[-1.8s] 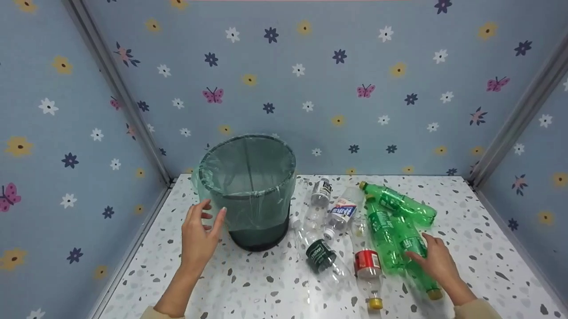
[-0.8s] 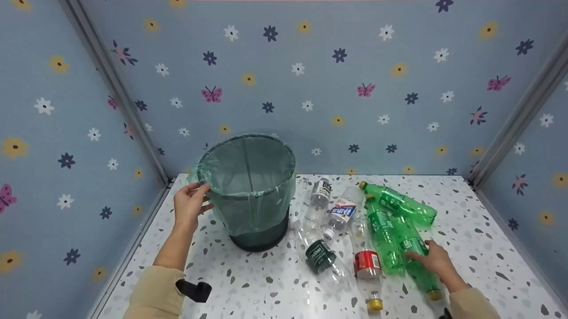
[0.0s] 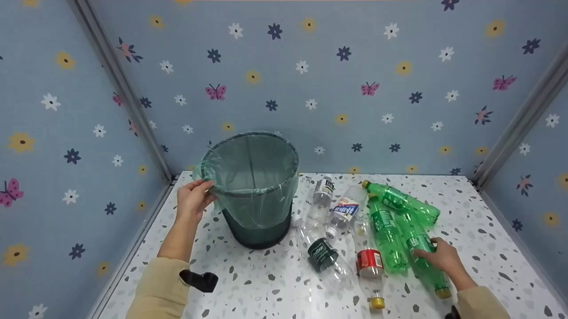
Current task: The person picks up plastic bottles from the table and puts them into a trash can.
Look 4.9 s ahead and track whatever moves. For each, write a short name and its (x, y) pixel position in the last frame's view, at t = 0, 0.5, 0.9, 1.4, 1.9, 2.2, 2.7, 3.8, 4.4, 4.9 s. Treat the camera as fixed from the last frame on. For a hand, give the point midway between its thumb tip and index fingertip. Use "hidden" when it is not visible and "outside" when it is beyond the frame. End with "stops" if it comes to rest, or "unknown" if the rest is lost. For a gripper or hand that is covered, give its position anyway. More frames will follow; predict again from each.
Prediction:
green plastic bottle with yellow cap: (422, 252) (417, 234) (404, 215) (377, 187) (348, 167) (330, 157) (292, 153) (267, 171) (235, 189) (235, 189)
right hand: (417, 240) (411, 224) (397, 207) (375, 182) (344, 164) (324, 156) (288, 150) (260, 167) (269, 162) (288, 172)

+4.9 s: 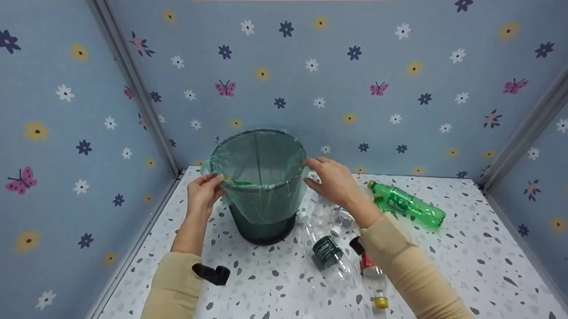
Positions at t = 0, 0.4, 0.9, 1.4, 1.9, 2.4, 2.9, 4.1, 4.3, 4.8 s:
clear bottle with dark green label: (328, 252) (328, 252) (328, 252) (328, 252) (326, 251) (327, 251) (328, 251) (344, 220) (343, 213) (334, 188)
right hand: (296, 169) (312, 187) (322, 217) (324, 242) (324, 251) (325, 252) (326, 251) (348, 229) (348, 222) (341, 198)

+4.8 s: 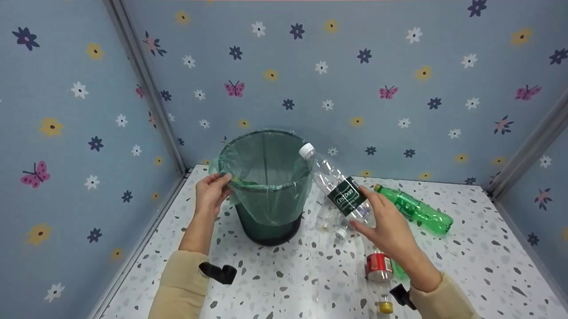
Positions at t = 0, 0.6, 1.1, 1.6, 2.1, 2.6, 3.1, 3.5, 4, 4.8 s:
clear bottle with dark green label: (342, 191) (316, 164) (294, 151) (283, 154) (282, 171) (284, 178) stops
right hand: (349, 200) (323, 169) (300, 154) (286, 154) (276, 156) (284, 149) (301, 157) (317, 173) (333, 197) (355, 236)

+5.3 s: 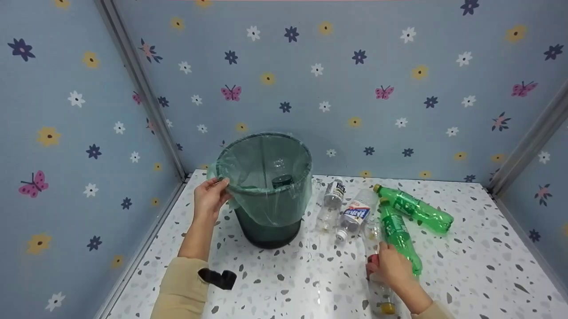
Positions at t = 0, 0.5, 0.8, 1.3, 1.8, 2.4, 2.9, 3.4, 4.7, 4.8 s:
clear bottle with red label: (376, 261) (376, 261) (376, 260) (377, 261) (380, 261) (382, 251) (378, 236) (370, 209) (301, 161) (296, 161)
right hand: (367, 254) (370, 257) (371, 262) (374, 263) (378, 263) (380, 254) (375, 234) (368, 208) (296, 158) (292, 156)

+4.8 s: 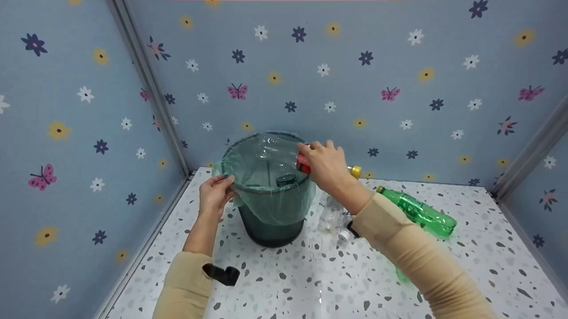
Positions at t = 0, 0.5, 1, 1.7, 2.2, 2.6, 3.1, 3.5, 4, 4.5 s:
clear bottle with red label: (302, 159) (288, 164) (289, 167) (289, 191) stops
green plastic bottle with yellow cap: (401, 272) (401, 272) (401, 272) (401, 272) (401, 272) (401, 272) (401, 272) (401, 272) (401, 241) (400, 241)
right hand: (297, 155) (286, 158) (282, 151) (310, 160) (335, 182) (359, 202) (383, 219) (395, 231) (400, 243) (401, 247)

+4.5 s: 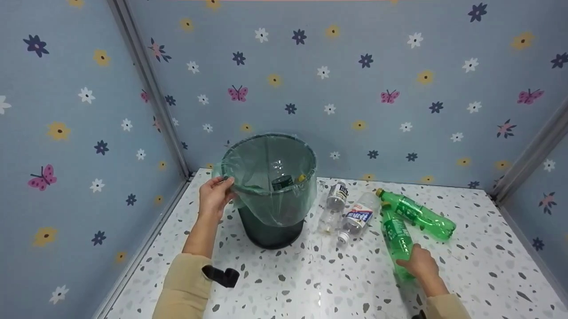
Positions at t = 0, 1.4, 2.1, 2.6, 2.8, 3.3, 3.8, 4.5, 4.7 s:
green plastic bottle with yellow cap: (399, 243) (402, 223) (384, 197) (361, 180) (350, 176) (320, 164) (298, 161) (285, 173) (285, 173)
right hand: (400, 250) (406, 236) (395, 213) (377, 194) (366, 188) (338, 172) (315, 161) (287, 154) (285, 150)

